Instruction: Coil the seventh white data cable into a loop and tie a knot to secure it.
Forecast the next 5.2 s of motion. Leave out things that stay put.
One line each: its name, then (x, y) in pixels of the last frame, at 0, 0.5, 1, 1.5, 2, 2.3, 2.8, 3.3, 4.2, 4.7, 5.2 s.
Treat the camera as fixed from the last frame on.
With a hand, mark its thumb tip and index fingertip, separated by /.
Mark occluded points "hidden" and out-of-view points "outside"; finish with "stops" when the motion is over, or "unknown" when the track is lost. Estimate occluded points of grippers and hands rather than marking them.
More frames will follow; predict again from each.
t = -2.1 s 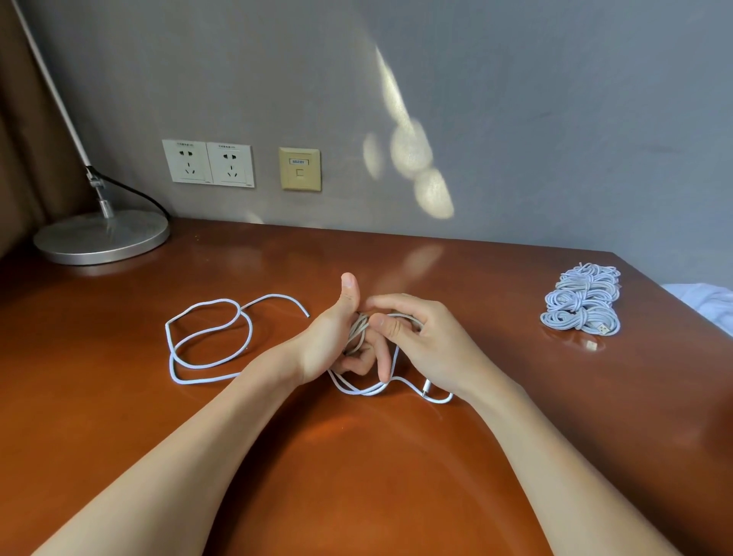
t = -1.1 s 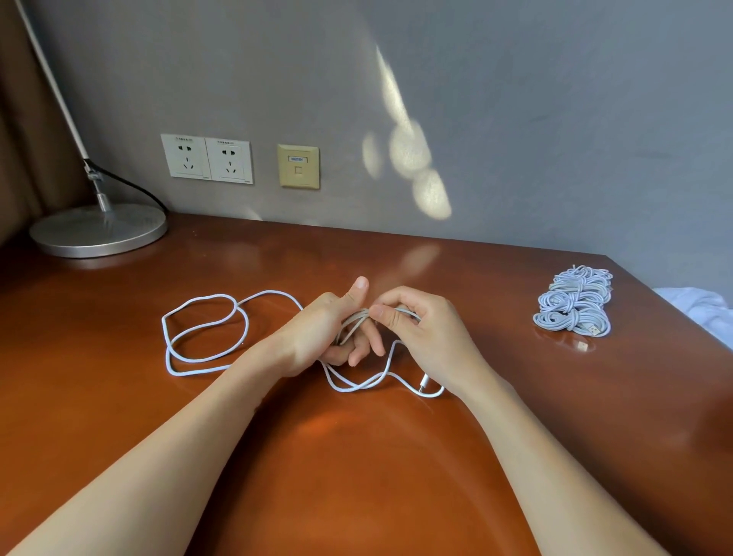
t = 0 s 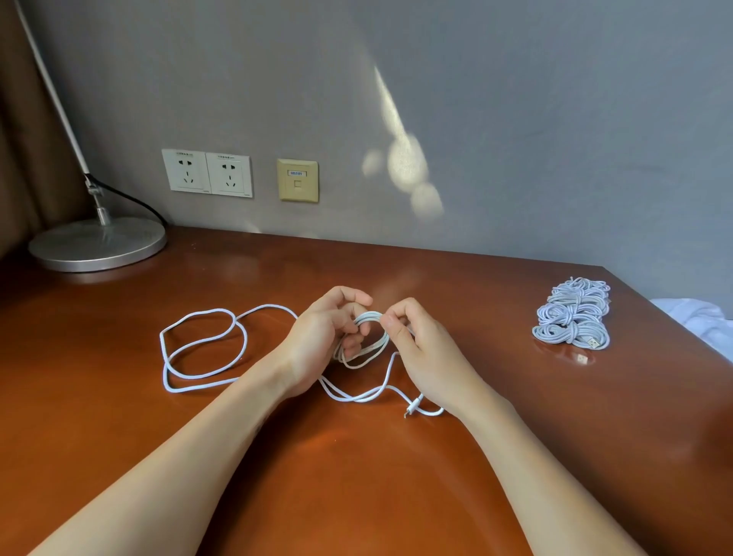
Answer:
white data cable with plug: (364, 336) (368, 334) (384, 321) (383, 313) (382, 323) (383, 316) (380, 296) (348, 271) (383, 325) (405, 346) (416, 357)
left hand: (346, 333)/(369, 305) (359, 326)/(370, 300) (383, 326)/(385, 305) (364, 307)/(365, 313) (360, 311)/(363, 316) (361, 305)/(362, 319) (360, 293)/(364, 308) (332, 277)/(334, 289) (372, 312)/(368, 321) (389, 327)/(397, 328) (391, 337)/(406, 349)
right hand: (387, 313)/(383, 320) (391, 313)/(381, 323) (413, 301)/(401, 315) (415, 299)/(401, 317) (417, 294)/(410, 293) (414, 296)/(417, 309) (389, 319)/(376, 316) (391, 325)/(384, 301) (401, 302)/(389, 306) (433, 287)/(420, 302) (447, 292)/(434, 305)

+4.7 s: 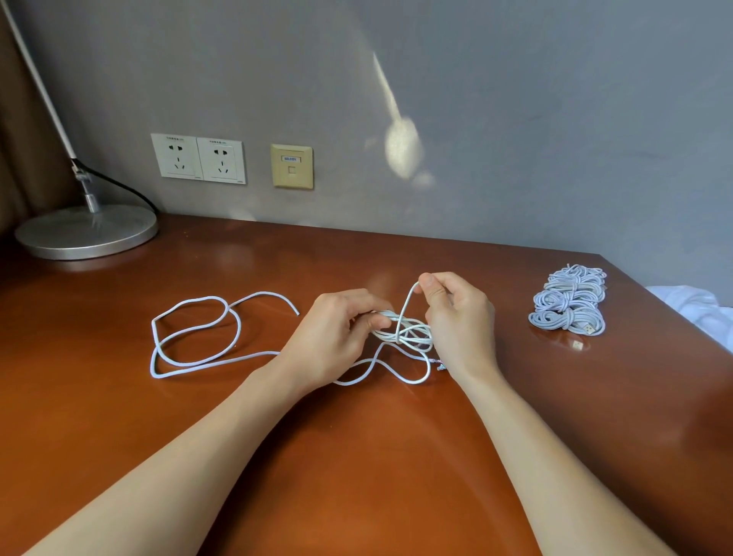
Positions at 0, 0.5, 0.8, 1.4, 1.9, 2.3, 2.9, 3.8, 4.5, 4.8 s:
white data cable with plug: (401, 332) (412, 343) (415, 343) (378, 267) (335, 273) (350, 293) (392, 328) (392, 303) (364, 297) (372, 306)
left hand: (384, 314)/(393, 315) (387, 323)/(401, 335) (393, 327)/(407, 340) (361, 280)/(379, 296) (319, 288)/(335, 288) (331, 284)/(339, 290) (363, 314)/(380, 325) (373, 298)/(390, 308) (353, 290)/(357, 298) (364, 299)/(365, 301)
right hand: (430, 273)/(416, 288) (444, 278)/(430, 291) (440, 282)/(428, 296) (431, 283)/(420, 304) (382, 313)/(376, 335) (381, 312)/(367, 325) (408, 281)/(395, 286) (419, 296)/(409, 294) (385, 319)/(381, 320) (389, 309)/(385, 310)

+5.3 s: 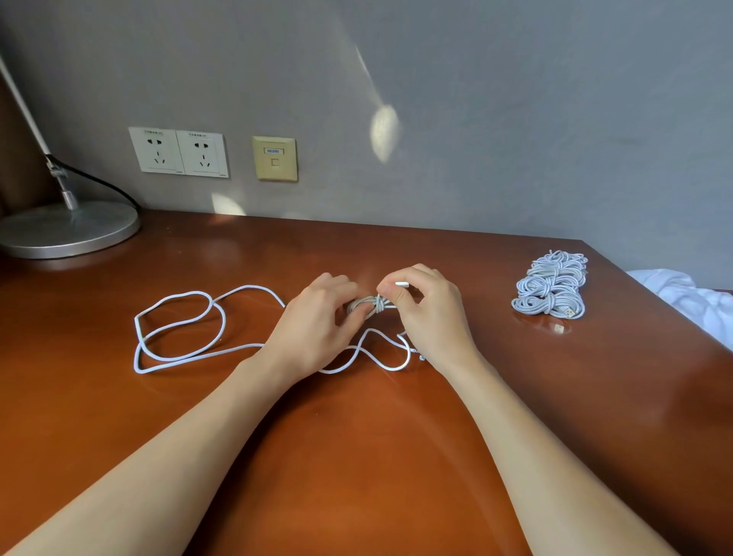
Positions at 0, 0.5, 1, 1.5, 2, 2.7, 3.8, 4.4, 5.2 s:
white data cable with plug: (377, 304) (367, 300) (363, 307) (360, 310) (355, 302) (355, 300) (353, 306) (356, 300) (375, 290)
left hand: (370, 300)/(368, 307) (368, 299)/(368, 292) (355, 306)/(360, 304) (353, 307)/(358, 307) (348, 301)/(350, 303) (349, 295)/(345, 304) (341, 287)/(342, 303) (345, 286)/(348, 289) (366, 299)/(364, 282)
right hand: (390, 283)/(379, 288) (379, 282)/(368, 285) (385, 292)/(371, 295) (375, 297)/(368, 289) (374, 298)/(365, 287) (371, 312)/(358, 277) (367, 317)/(359, 300) (381, 306)/(373, 282) (398, 292)/(390, 275)

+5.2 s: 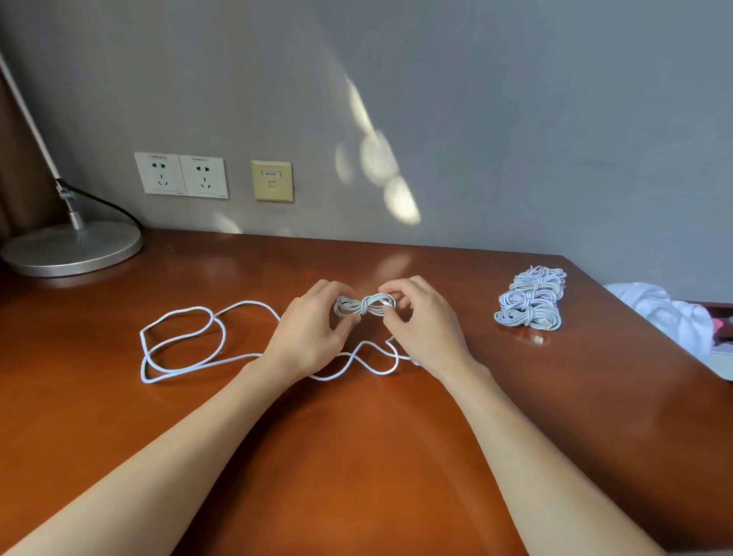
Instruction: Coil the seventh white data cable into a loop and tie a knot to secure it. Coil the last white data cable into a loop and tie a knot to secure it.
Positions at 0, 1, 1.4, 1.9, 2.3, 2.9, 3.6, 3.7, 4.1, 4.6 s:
white data cable with plug: (365, 305) (509, 337) (524, 335) stops
white data cable with frayed section: (199, 351) (199, 351) (199, 351) (199, 351) (199, 351) (199, 351) (249, 329) (249, 327) (239, 325) (241, 328)
left hand: (357, 314)/(355, 298) (508, 337)/(500, 322) (523, 338)/(510, 323) (516, 333)/(505, 311) (501, 340)/(499, 312) (439, 342)/(443, 320) (324, 330)/(342, 323) (314, 341)/(333, 335) (293, 375)/(306, 360) (318, 349)/(319, 343)
right hand: (387, 306)/(379, 291) (542, 342)/(532, 321) (554, 339)/(552, 331) (547, 337)/(543, 320) (546, 352)/(538, 327) (461, 360)/(452, 338) (363, 385)/(354, 363) (355, 392)/(348, 370) (330, 396)/(327, 379) (348, 340)/(342, 340)

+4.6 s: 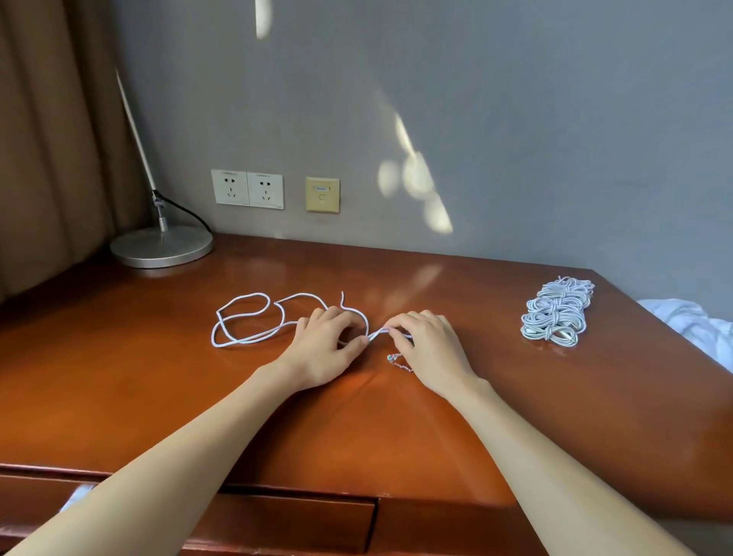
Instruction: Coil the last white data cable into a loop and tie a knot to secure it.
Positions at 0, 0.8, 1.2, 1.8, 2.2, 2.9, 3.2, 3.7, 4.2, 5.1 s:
white data cable with frayed section: (289, 322) (287, 307) (288, 305) (287, 308) (289, 308) (283, 317) (277, 318) (276, 319) (272, 318) (297, 316)
left hand: (365, 333)/(365, 329) (352, 309)/(371, 302) (362, 314)/(367, 301) (365, 296)/(364, 304) (366, 282)/(368, 289) (332, 271)/(347, 287) (332, 270)/(347, 276) (326, 265)/(348, 260) (325, 269)/(337, 275) (348, 281)/(359, 301)
right hand: (390, 327)/(384, 328) (408, 304)/(395, 301) (412, 302)/(400, 300) (400, 310)/(386, 294) (404, 294)/(396, 295) (399, 300)/(389, 299) (405, 298)/(393, 306) (381, 319)/(377, 330) (364, 333)/(367, 344) (391, 309)/(392, 293)

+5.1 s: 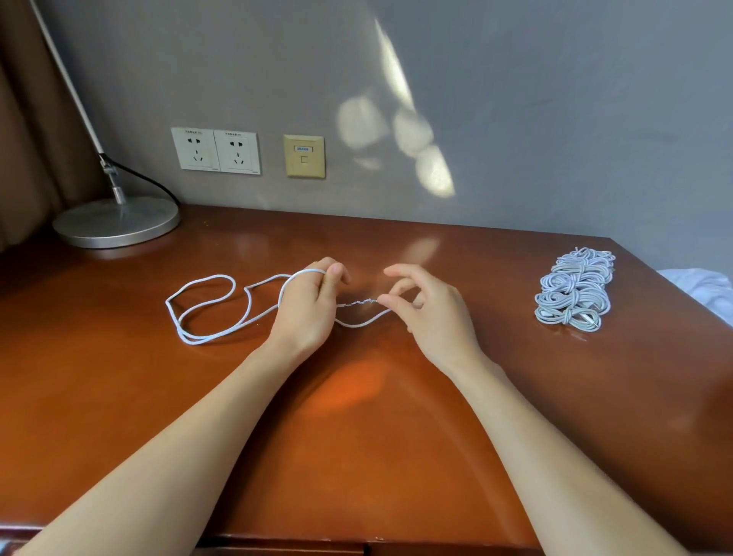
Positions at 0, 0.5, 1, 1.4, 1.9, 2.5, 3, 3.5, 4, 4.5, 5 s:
white data cable with frayed section: (275, 303) (280, 306) (270, 296) (274, 299) (292, 282) (317, 338) (314, 341) (307, 305) (312, 304) (309, 302) (310, 298)
left hand: (333, 262)/(346, 286) (352, 274)/(348, 311) (347, 276)/(330, 293) (365, 298)/(328, 311) (344, 277)/(326, 314) (286, 247)/(296, 266) (302, 251)/(304, 234) (316, 259)/(337, 240) (329, 272)/(349, 286) (365, 295)/(347, 313) (343, 268)/(336, 321)
right hand: (384, 294)/(385, 275) (385, 295)/(390, 301) (390, 292)/(390, 294) (404, 277)/(399, 280) (400, 279)/(398, 276) (388, 299)/(373, 297) (363, 317)/(354, 324) (382, 295)/(369, 274) (394, 284)/(388, 285) (401, 271)/(418, 281) (410, 273)/(394, 277)

